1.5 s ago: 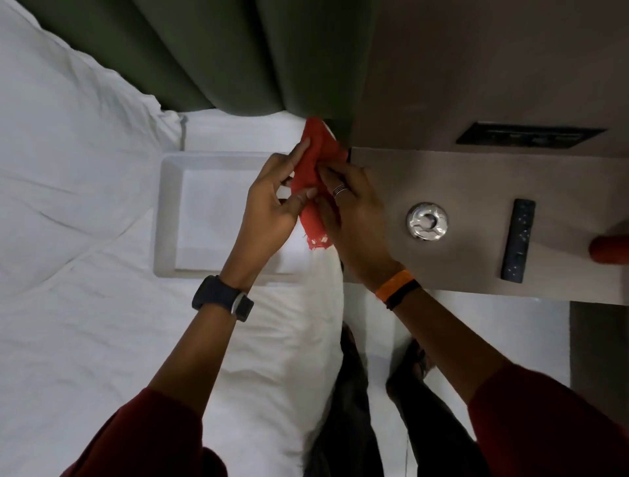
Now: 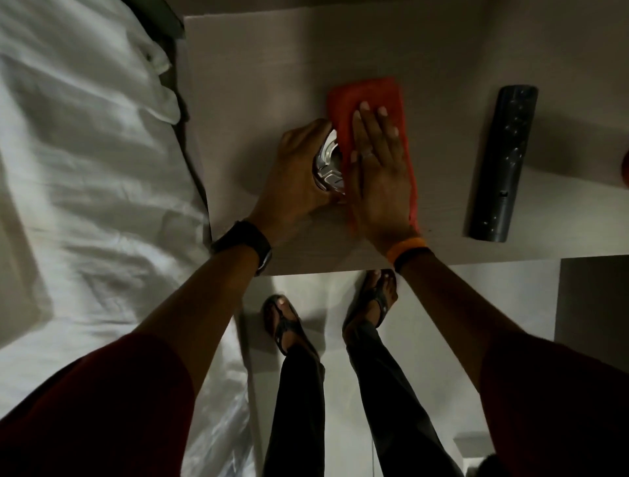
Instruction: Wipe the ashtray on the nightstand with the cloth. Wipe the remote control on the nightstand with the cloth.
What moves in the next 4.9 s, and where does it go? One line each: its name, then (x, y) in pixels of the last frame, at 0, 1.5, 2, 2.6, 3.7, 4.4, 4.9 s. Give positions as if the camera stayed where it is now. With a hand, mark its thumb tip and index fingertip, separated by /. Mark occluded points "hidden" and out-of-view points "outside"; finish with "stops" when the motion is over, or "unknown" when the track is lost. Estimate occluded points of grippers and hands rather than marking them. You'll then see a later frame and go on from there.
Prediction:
red cloth: (371, 148) (376, 210) (386, 163) (385, 185) (529, 217) (514, 187) (520, 131)
round metal ashtray: (334, 163) (339, 178) (354, 183) (347, 179) (370, 171) (361, 166) (361, 166)
black remote control: (503, 163) (503, 163) (503, 163) (503, 163) (503, 163) (508, 165) (511, 202)
left hand: (359, 175)/(341, 138) (360, 212)/(325, 159) (356, 212)/(331, 132) (363, 206)/(338, 147) (415, 198)/(381, 137) (496, 150)/(499, 144) (495, 171)/(519, 186)
right hand: (356, 153)/(365, 118) (362, 226)/(368, 189) (371, 167)/(373, 130) (369, 201)/(378, 165) (576, 227)/(580, 199) (536, 194)/(525, 169) (541, 103)/(543, 77)

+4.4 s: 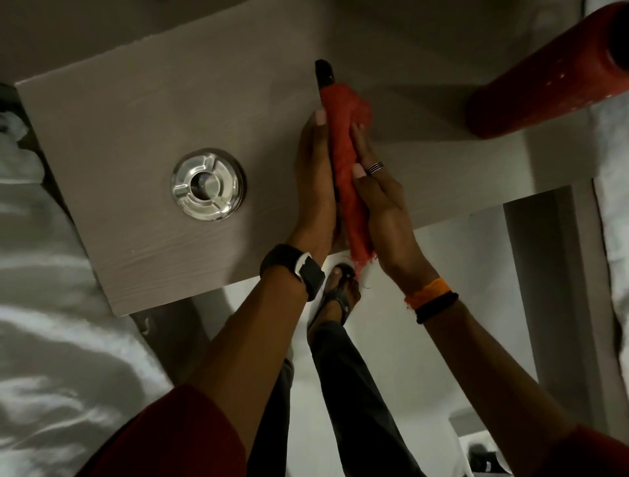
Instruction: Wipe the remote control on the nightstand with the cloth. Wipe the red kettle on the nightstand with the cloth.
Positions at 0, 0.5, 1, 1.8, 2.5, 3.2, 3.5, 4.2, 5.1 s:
red cloth: (347, 167) (333, 113) (394, 98) (348, 116) (417, 206) outside (603, 26) (564, 5) (579, 57)
black remote control: (332, 148) (334, 184) (309, 165) (303, 155) (305, 153) (360, 180) stops
red bottle (kettle) with black lid: (555, 79) (555, 79) (555, 79) (555, 79) (555, 79) (442, 34) (438, 35) (437, 34) (477, 47)
left hand: (315, 136)/(333, 128) (321, 157)/(343, 167) (297, 145)/(312, 143) (285, 162)/(288, 146) (311, 147)/(295, 113) outside outside outside outside
right hand: (357, 170)/(355, 147) (334, 83)/(339, 57) (422, 69)/(409, 68) (339, 100)/(342, 71) (451, 212)/(441, 187) (617, 27)/(620, 8) outside (584, 18)/outside (610, 48)/(602, 35)

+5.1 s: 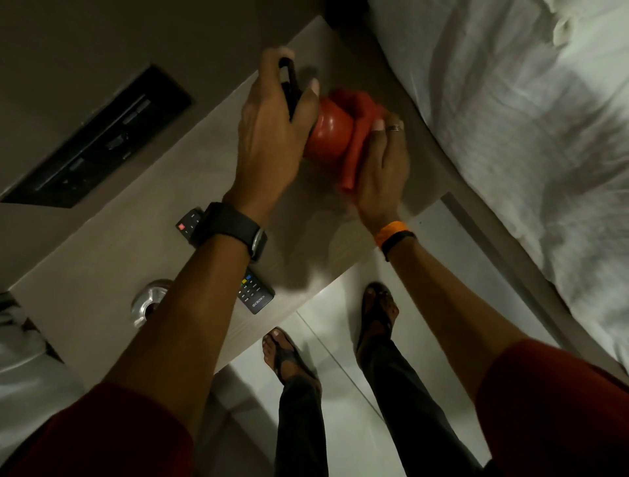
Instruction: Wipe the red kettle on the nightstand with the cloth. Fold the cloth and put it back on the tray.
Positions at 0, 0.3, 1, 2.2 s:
red cloth: (360, 136) (373, 149) (362, 173) (136, 416)
red bottle (kettle) with black lid: (322, 125) (331, 127) (328, 138) (172, 298)
left hand: (315, 84)/(294, 62) (323, 95)/(299, 71) (353, 103)/(309, 58) (87, 423)/(45, 403)
right hand: (369, 129)/(370, 114) (379, 147)/(392, 134) (381, 165)/(379, 153) (144, 390)/(112, 388)

